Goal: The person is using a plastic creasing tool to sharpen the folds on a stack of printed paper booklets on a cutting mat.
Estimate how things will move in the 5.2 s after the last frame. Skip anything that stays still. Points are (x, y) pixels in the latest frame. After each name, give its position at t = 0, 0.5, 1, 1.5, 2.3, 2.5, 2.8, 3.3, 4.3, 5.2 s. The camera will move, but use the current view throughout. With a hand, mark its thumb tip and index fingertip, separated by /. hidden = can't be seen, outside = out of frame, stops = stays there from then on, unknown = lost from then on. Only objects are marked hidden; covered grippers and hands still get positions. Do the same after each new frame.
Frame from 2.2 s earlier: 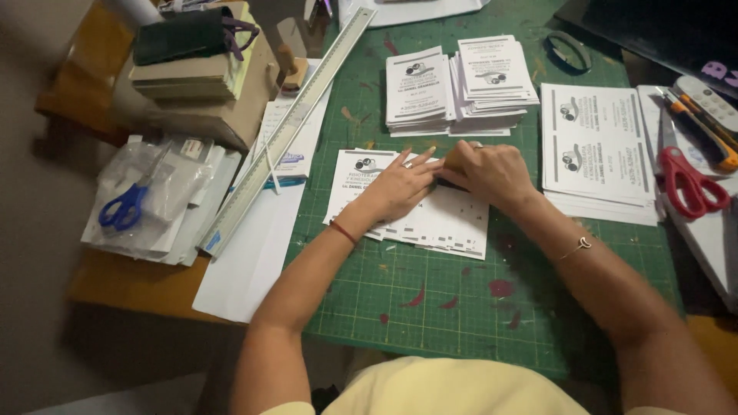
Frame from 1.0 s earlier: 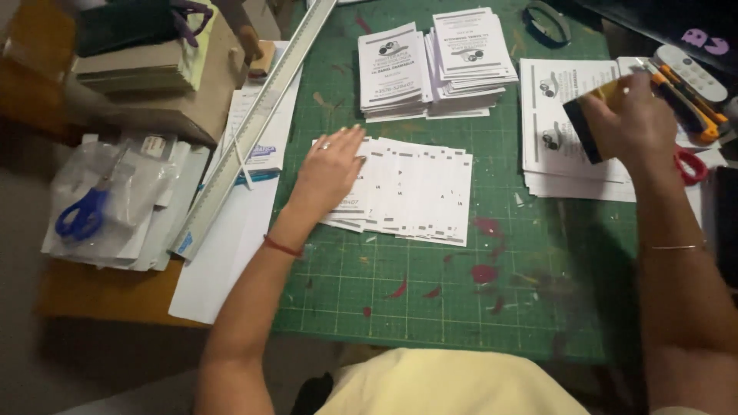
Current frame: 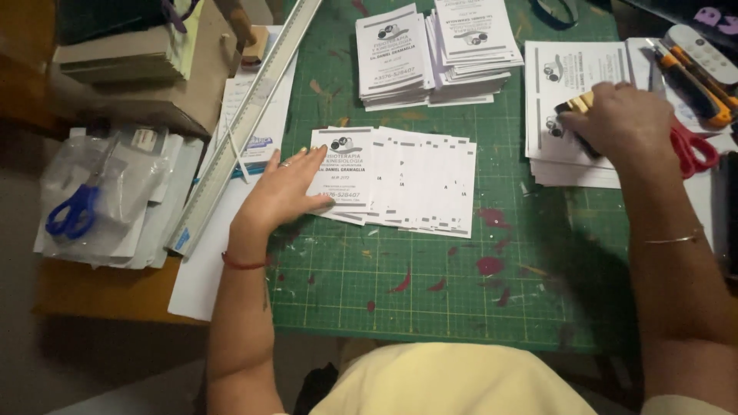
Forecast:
stack of folded printed booklets: (392, 180) (391, 183) (394, 181) (393, 181) (353, 171) (359, 163) (416, 156) (419, 149) (423, 162) (409, 173)
yellow plastic creasing tool with black edge: (582, 120) (598, 76) (509, 158) (482, 173) hidden hidden hidden (495, 131) (479, 160) (457, 153)
left hand: (332, 200)/(325, 146) (332, 202)/(320, 150) (338, 204)/(324, 149) (343, 204)/(327, 147) (334, 185)/(318, 129) (331, 158)/(281, 106) (397, 161)/(398, 150) (383, 142)/(383, 130) (417, 180)/(405, 144) (417, 178)/(411, 156)
right hand: (564, 117)/(606, 117) (609, 87)/(625, 76) (519, 139)/(514, 121) (468, 144)/(464, 122) (349, 172)/(375, 113) (369, 165)/(387, 109) (436, 167)/(438, 133) (515, 142)/(514, 119) (484, 177)/(481, 133) (494, 158)/(475, 124)

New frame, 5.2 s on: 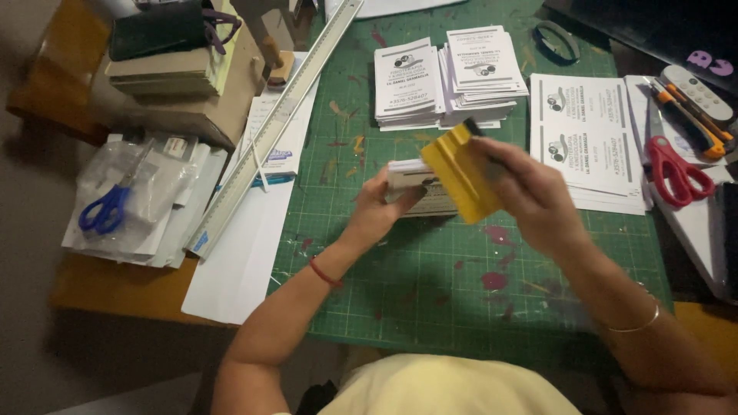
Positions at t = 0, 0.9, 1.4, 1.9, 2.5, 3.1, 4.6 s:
stack of folded printed booklets: (417, 189) (438, 187) (414, 184) (428, 212) (433, 182) (421, 188) (422, 196)
yellow plastic creasing tool with black edge: (464, 172) (480, 165) (492, 184) (490, 193) (502, 192) (502, 192) (483, 176)
left hand: (425, 194)/(420, 174) (433, 195)/(432, 188) (420, 182)/(426, 168) (434, 211)/(438, 204) (420, 193)/(421, 177) (391, 171)/(362, 134) (439, 193)/(444, 160)
right hand: (498, 178)/(481, 146) (482, 187)/(484, 153) (504, 182)/(499, 165) (475, 191)/(451, 183) (462, 207)/(450, 207) (457, 218)/(453, 232) (503, 196)/(496, 177)

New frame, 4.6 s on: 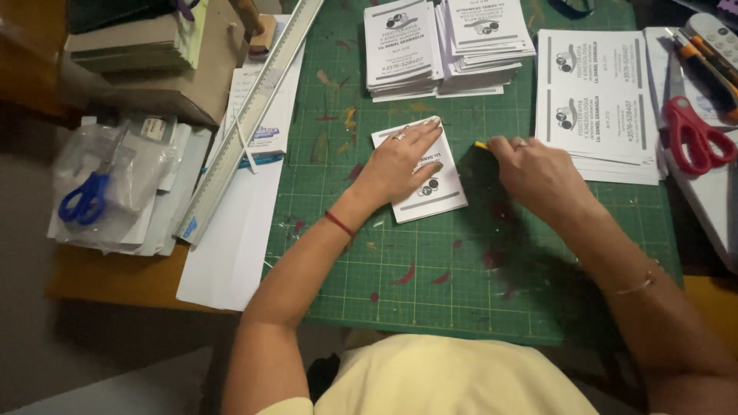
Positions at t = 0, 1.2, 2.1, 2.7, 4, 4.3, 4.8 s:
yellow plastic creasing tool with black edge: (484, 146) (450, 153) (467, 166) (448, 180) (456, 85) (469, 96) (461, 120)
left hand: (438, 166)/(443, 130) (418, 151)/(439, 134) (462, 235)/(475, 203) (450, 231)/(468, 205) (439, 194)/(453, 166) (442, 200)/(454, 170) (416, 164)/(427, 138)
right hand: (505, 166)/(499, 147) (442, 181)/(446, 149) (477, 171)/(475, 164) (465, 182)/(451, 173) (464, 87)/(462, 90) (475, 96)/(472, 88) (467, 122)/(459, 119)

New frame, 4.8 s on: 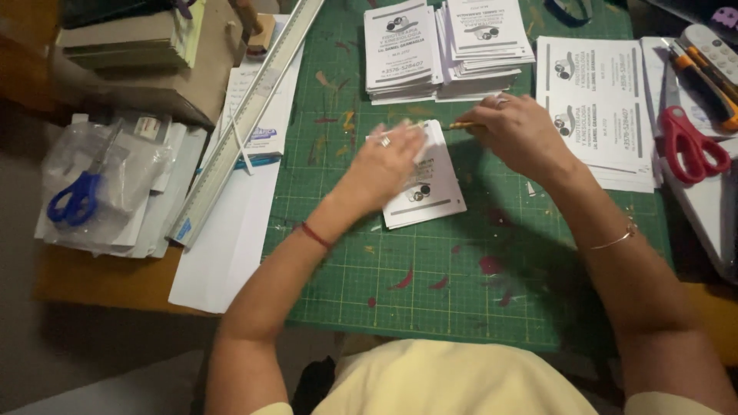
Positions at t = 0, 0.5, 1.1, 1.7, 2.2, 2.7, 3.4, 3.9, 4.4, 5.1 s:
yellow plastic creasing tool with black edge: (464, 124) (435, 145) (468, 208) (481, 185) (483, 170) (485, 171) (484, 172) (469, 193) (454, 204) (443, 181)
left hand: (417, 168)/(428, 142) (418, 145)/(440, 128) (420, 146)/(441, 132) (424, 167)/(436, 165) (437, 166)/(451, 156) (434, 172)/(450, 163) (433, 169)/(449, 161) (416, 163)/(430, 160) (415, 168)/(422, 168) (428, 145)/(445, 120)
right hand: (469, 127)/(460, 123) (437, 145)/(436, 140) (479, 208)/(468, 205) (503, 188)/(486, 178) (501, 179)/(489, 166) (498, 176)/(490, 164) (498, 178)/(491, 170) (481, 197)/(468, 188) (472, 205)/(456, 197) (455, 188)/(445, 182)

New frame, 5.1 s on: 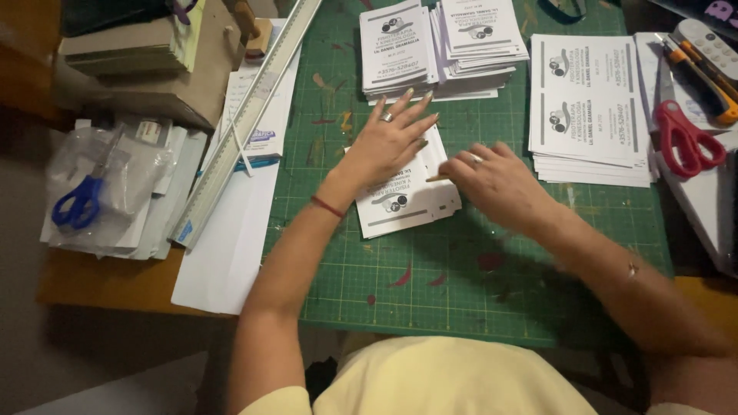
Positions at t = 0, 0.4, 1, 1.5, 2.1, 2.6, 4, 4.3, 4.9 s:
yellow plastic creasing tool with black edge: (439, 178) (439, 188) (438, 203) (444, 192) (452, 178) (471, 160) (467, 154) stops
left hand: (425, 143)/(441, 118) (411, 151)/(439, 117) (428, 146)/(439, 117) (427, 145)/(436, 123) (431, 164)/(435, 148) (430, 168)/(435, 153) (435, 170)/(441, 159) (433, 168)/(437, 162) (435, 164)/(437, 158)
right hand: (452, 185)/(442, 179) (421, 158)/(420, 149) (448, 203)/(445, 202) (440, 212)/(445, 212) (458, 183)/(461, 178) (471, 164)/(471, 155) (472, 160)/(472, 148) stops

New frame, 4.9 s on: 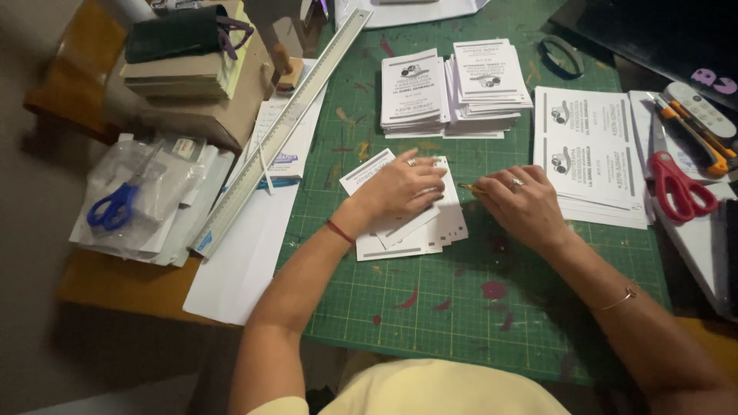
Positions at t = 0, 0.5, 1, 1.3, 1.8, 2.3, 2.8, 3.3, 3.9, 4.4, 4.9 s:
stack of folded printed booklets: (405, 206) (405, 211) (403, 207) (402, 207) (400, 209) (397, 210) stops
yellow plastic creasing tool with black edge: (473, 188) (463, 196) (459, 198) (461, 196) (460, 198) (460, 199) (458, 199) (422, 220) (408, 205) (399, 168) (443, 221)
left hand: (444, 196)/(446, 191) (398, 163)/(400, 151) (422, 230)/(413, 185) (402, 227)/(410, 214) (414, 248)/(423, 215) (407, 236)/(411, 213) (411, 229)/(413, 210) (440, 290)/(456, 250) (437, 290)/(456, 251) (439, 291)/(456, 248) (441, 290)/(461, 248)
right hand: (479, 191)/(477, 184) (470, 199)/(468, 195) (467, 205)/(462, 198) (470, 202)/(465, 192) (467, 204)/(463, 196) (469, 205)/(463, 197) (470, 210)/(462, 198) (435, 225)/(424, 218) (409, 223)/(410, 199) (403, 167)/(402, 165) (451, 223)/(442, 215)

